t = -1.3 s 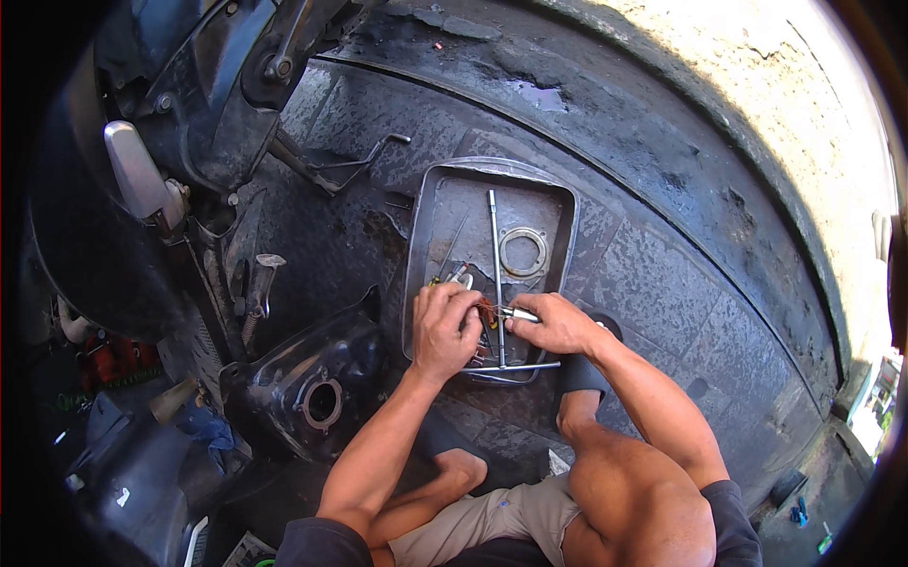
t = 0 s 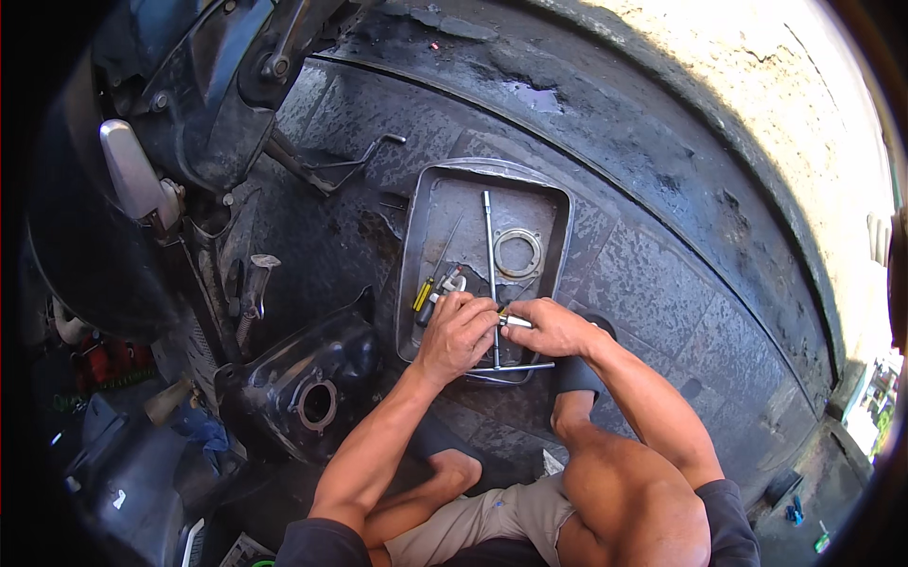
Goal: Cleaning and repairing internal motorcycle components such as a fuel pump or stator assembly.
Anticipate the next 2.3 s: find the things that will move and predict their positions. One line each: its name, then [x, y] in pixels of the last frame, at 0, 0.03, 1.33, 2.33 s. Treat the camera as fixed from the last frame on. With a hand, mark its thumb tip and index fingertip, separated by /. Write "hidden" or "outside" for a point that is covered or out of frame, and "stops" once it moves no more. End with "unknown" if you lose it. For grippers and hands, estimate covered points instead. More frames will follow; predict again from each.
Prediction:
fuel pump assembly with white flange, wires and metal motor: [504, 319] [503, 319] [455, 327] hidden
left hand: [489, 328]/[494, 318] [489, 328]/[494, 318] [442, 328]/[408, 258] unknown
right hand: [504, 331]/[508, 323] [504, 331]/[508, 322] [520, 370]/[516, 331] unknown

